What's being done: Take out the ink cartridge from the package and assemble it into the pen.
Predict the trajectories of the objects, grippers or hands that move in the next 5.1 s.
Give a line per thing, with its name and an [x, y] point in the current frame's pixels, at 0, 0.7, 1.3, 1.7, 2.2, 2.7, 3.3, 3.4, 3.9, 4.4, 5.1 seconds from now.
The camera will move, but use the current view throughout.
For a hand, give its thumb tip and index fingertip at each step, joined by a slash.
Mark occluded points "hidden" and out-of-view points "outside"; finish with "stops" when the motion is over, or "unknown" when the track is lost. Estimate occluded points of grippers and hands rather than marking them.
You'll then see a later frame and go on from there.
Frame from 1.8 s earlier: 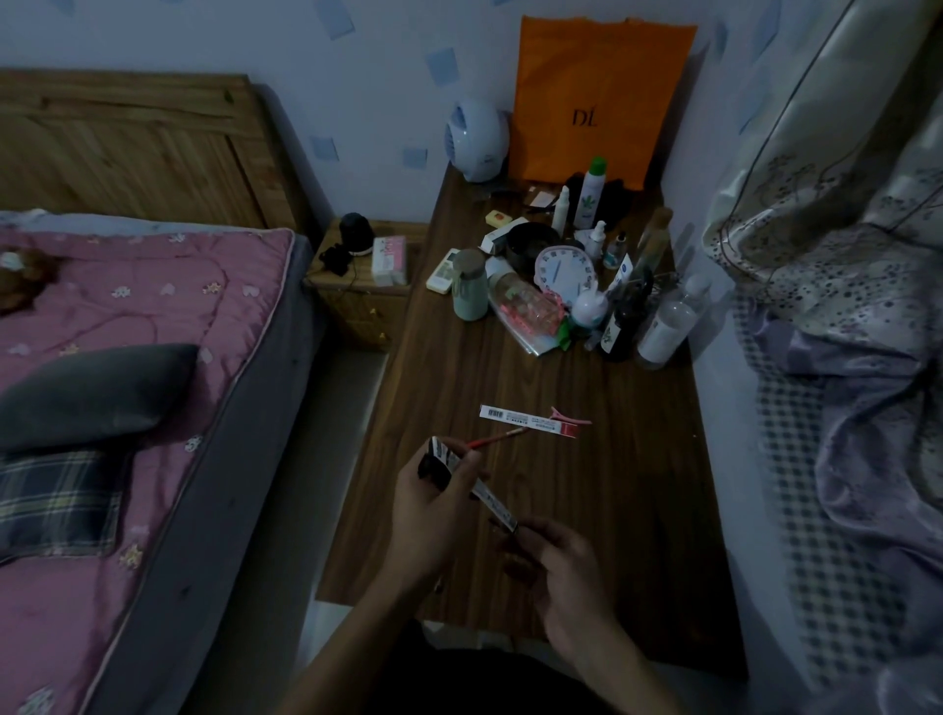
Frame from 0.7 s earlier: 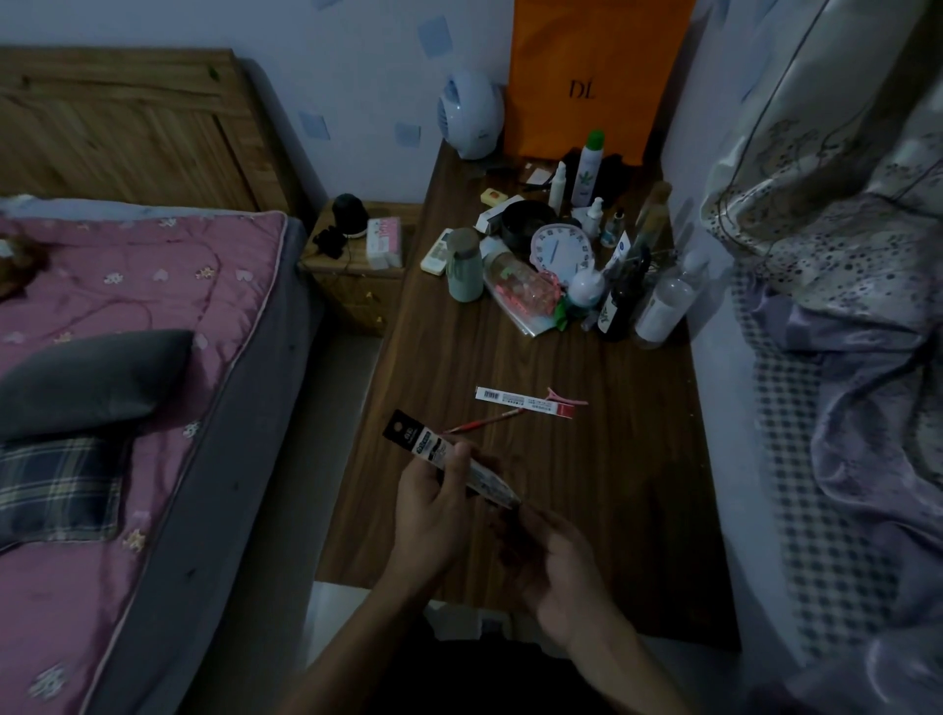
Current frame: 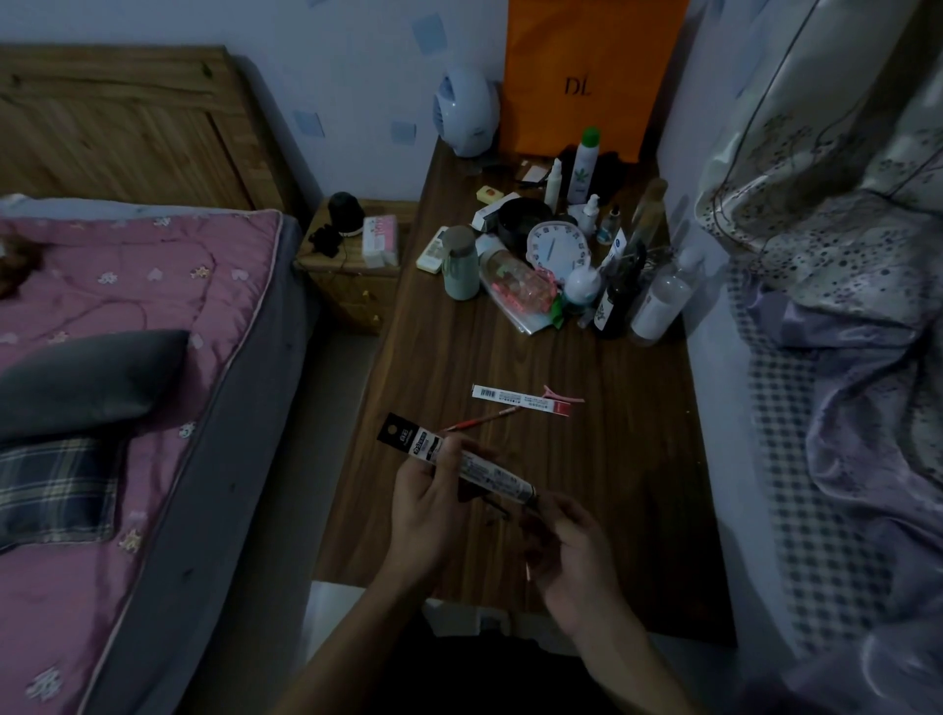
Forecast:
black and white refill package: [457, 458] [413, 474] [391, 517] [406, 495] [405, 515] [414, 505] stops
new black ink cartridge: hidden [563, 504] [550, 538] [538, 534] [499, 528] [504, 513] [499, 506] [501, 507] [506, 511] [477, 509] [483, 517]
left hand: [451, 434]/[481, 449] [395, 454]/[421, 460] [400, 466]/[419, 492] [416, 485]/[410, 492] [416, 506]/[394, 494] [496, 503]/[502, 511] [496, 495]/[498, 512] [496, 496]/[500, 513] [513, 507]/[513, 537] [475, 507]/[484, 538] [479, 517]/[490, 539]
right hand: [533, 507]/[526, 498] [599, 482]/[595, 476] [543, 481]/[537, 477] [532, 481]/[528, 479] [521, 478]/[517, 477] [513, 482]/[509, 482] [515, 478]/[504, 486] [515, 482]/[505, 488] [538, 487]/[527, 492] [583, 506]/[577, 496] [581, 533]/[581, 527]

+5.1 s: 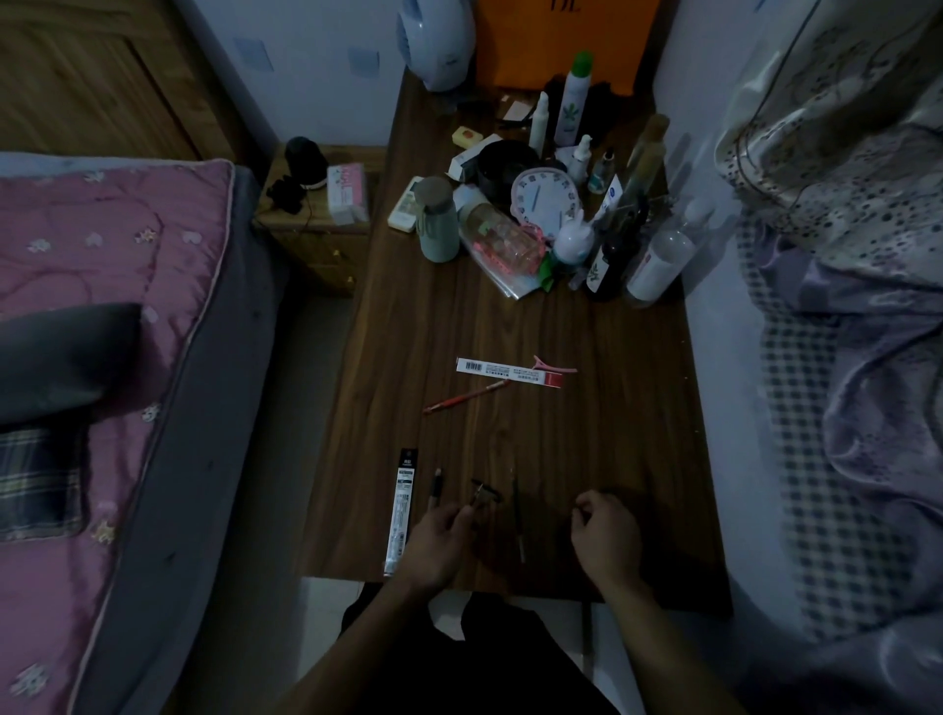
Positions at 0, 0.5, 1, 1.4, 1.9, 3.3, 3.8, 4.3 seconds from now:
new black ink cartridge: [473, 506] [466, 503] [497, 521] [549, 505] [565, 482] [560, 442] [520, 447] [489, 450]
black pen barrel: [435, 491] [435, 491] [435, 491] [427, 501] [426, 494] [479, 523] [466, 512] [453, 493]
left hand: [468, 506]/[481, 528] [463, 505]/[482, 515] [501, 538]/[507, 543] [449, 510]/[448, 511] [436, 503]/[434, 495] [500, 496]/[496, 513] [491, 487]/[493, 505] [477, 473]/[476, 503]
right hand: [576, 511]/[576, 504] [618, 525]/[618, 508] [485, 519]/[477, 529] [559, 479]/[545, 492] [571, 463]/[557, 467] [578, 400]/[547, 423] [518, 421]/[502, 441] [497, 446]/[485, 435]

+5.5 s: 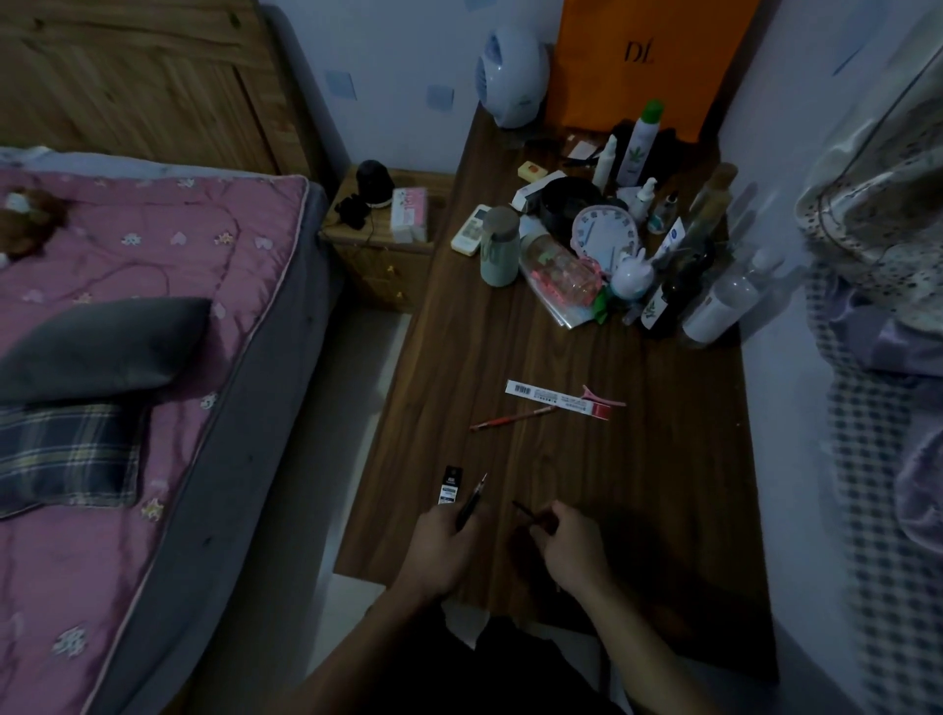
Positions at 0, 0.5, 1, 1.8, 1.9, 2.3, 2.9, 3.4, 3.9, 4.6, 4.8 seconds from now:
black pen barrel: [466, 512] [456, 511] [467, 507] [497, 520] [496, 521] [503, 521] [509, 524] [508, 528] [504, 532] [517, 537] [516, 531]
left hand: [485, 504]/[486, 538] [472, 503]/[457, 543] [485, 499]/[470, 534] [523, 508]/[525, 554] [524, 508]/[527, 555] [532, 512]/[518, 549] [535, 515]/[535, 553] [535, 522]/[539, 556] [533, 526]/[532, 560] [550, 532]/[534, 568] [548, 531]/[531, 561]
right hand: [530, 522]/[531, 510] [518, 527]/[513, 530] [527, 482]/[532, 477] [531, 482]/[526, 481] [531, 486]/[525, 485] [528, 493]/[522, 489] [540, 502]/[523, 474] [531, 509]/[524, 493] [527, 512]/[512, 496] [536, 508]/[529, 502] [544, 502]/[524, 483]

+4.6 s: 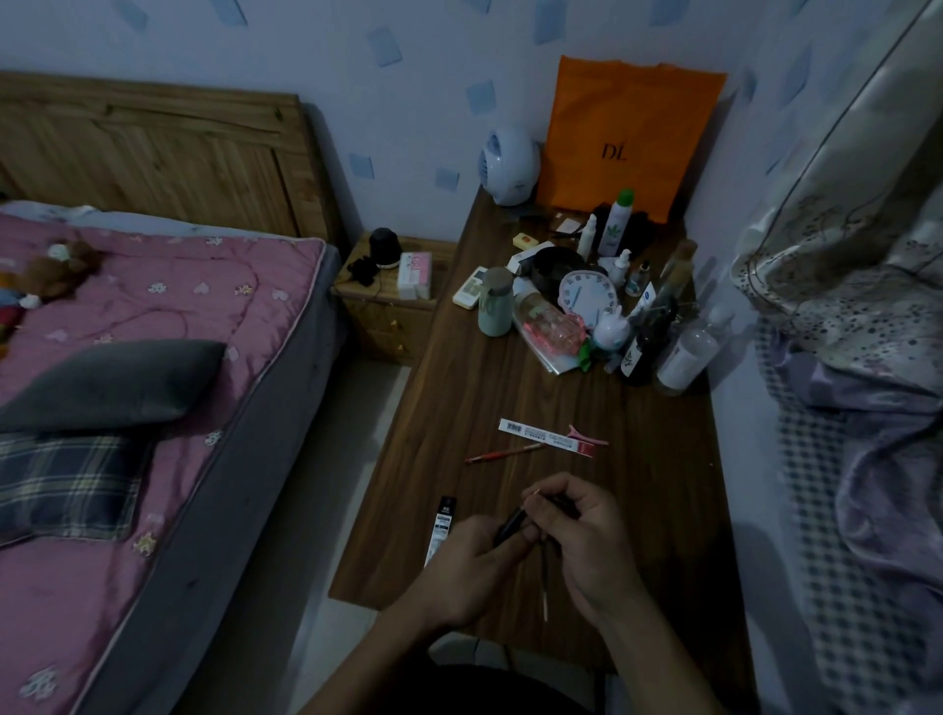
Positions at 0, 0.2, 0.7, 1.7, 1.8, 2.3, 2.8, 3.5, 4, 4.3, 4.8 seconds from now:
black pen barrel: [507, 529] [506, 524] [510, 521] [461, 531] [461, 535] [470, 543] [470, 541] [487, 519] [496, 527] [502, 519] [498, 516]
dark pen cap: [515, 540] [515, 540] [515, 540] [515, 540] [515, 540] [513, 537] [512, 536] [539, 491] [536, 494] [528, 498] [519, 497]
left hand: [535, 525]/[522, 562] [534, 522]/[519, 558] [533, 517]/[521, 557] [476, 532]/[465, 566] [476, 537]/[467, 571] [483, 546]/[473, 576] [483, 547]/[478, 570] [502, 521]/[484, 537] [512, 526]/[501, 544] [519, 521]/[502, 545] [508, 526]/[502, 560]
right hand: [523, 499]/[518, 499] [530, 495]/[513, 483] [521, 491]/[516, 497] [536, 547]/[532, 545] [546, 555]/[543, 552] [524, 552]/[530, 539] [515, 546]/[519, 548] [546, 481]/[539, 474] [543, 482]/[541, 464] [532, 488]/[530, 469] [516, 494]/[513, 473]

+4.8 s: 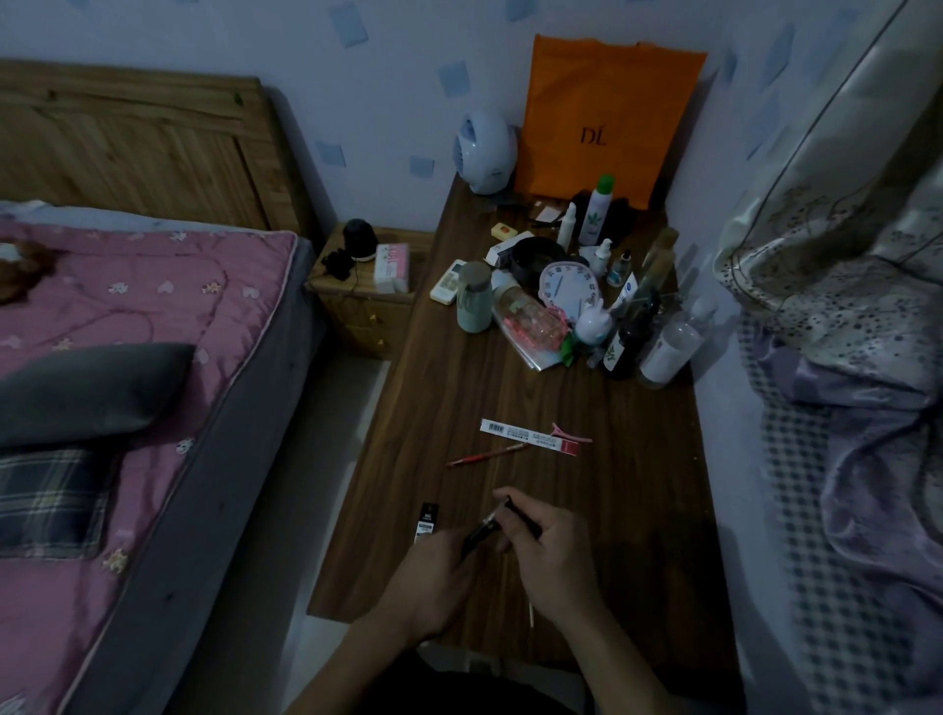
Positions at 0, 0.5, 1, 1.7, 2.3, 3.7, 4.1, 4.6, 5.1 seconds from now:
old thin ink cartridge: [530, 606] [530, 606] [530, 606] [530, 606] [530, 606] [522, 537] [513, 541] stops
black pen barrel: [474, 540] [485, 517] [473, 518] [485, 525] stops
left hand: [488, 542]/[482, 579] [495, 533]/[499, 547] [479, 540]/[475, 548] [478, 550]/[462, 539] [515, 559]/[506, 555] [520, 536]/[522, 558] [508, 536]/[509, 560] [507, 537]/[507, 560] [505, 541]/[518, 565]
right hand: [496, 508]/[492, 486] [519, 503]/[516, 486] [579, 540]/[574, 531] [609, 597]/[606, 590] [587, 587]/[591, 575] [567, 508]/[564, 496] [541, 512]/[537, 500] [535, 519]/[532, 508] [524, 522]/[519, 510]

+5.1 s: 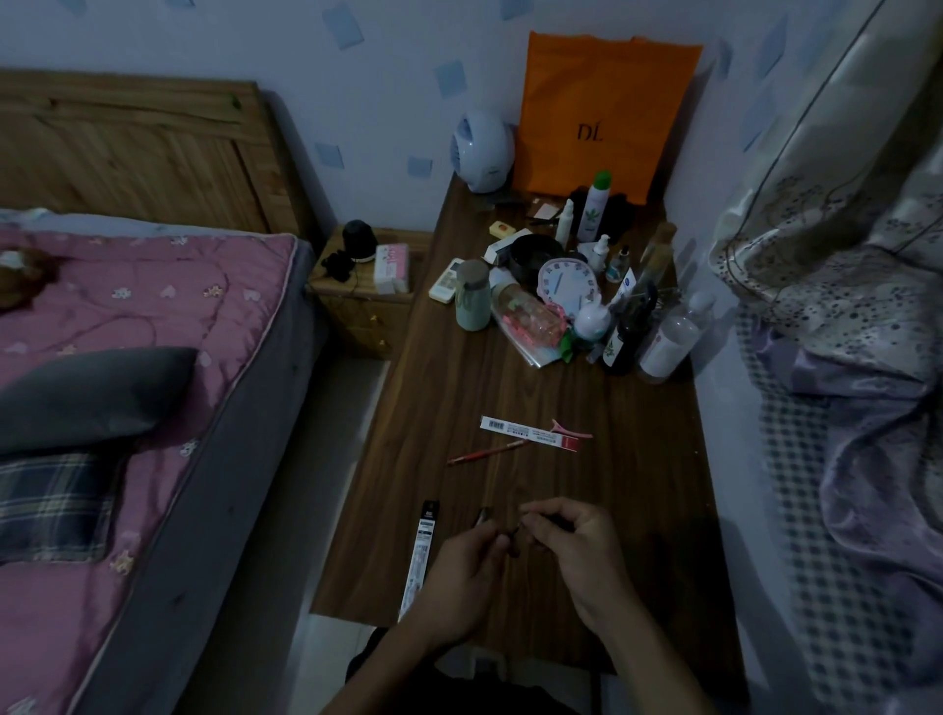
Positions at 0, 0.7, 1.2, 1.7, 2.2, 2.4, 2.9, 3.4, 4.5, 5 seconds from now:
black and white refill package: [418, 560] [418, 560] [421, 546] [408, 582] [406, 556] [446, 541] [467, 540] [477, 512] [494, 513] [477, 529]
old thin ink cartridge: [507, 537] [503, 523] [525, 548] [544, 562] [536, 550] [525, 528] [506, 470] [552, 508] [563, 467] [562, 478]
left hand: [504, 536]/[517, 560] [496, 538]/[511, 561] [436, 572]/[442, 555] [395, 620]/[406, 595] [437, 534]/[423, 527] [459, 528]/[455, 515] [489, 515]/[497, 517] [502, 469]/[491, 527] [503, 498]/[508, 513] [521, 538]/[513, 512]
right hand: [522, 517]/[517, 505] [513, 505]/[505, 501] [549, 490]/[538, 490] [550, 500]/[538, 502] [542, 490]/[531, 489] [511, 486]/[502, 492] [510, 469]/[498, 460] [550, 447]/[543, 440] [614, 439]/[601, 431] [613, 444]/[598, 438]

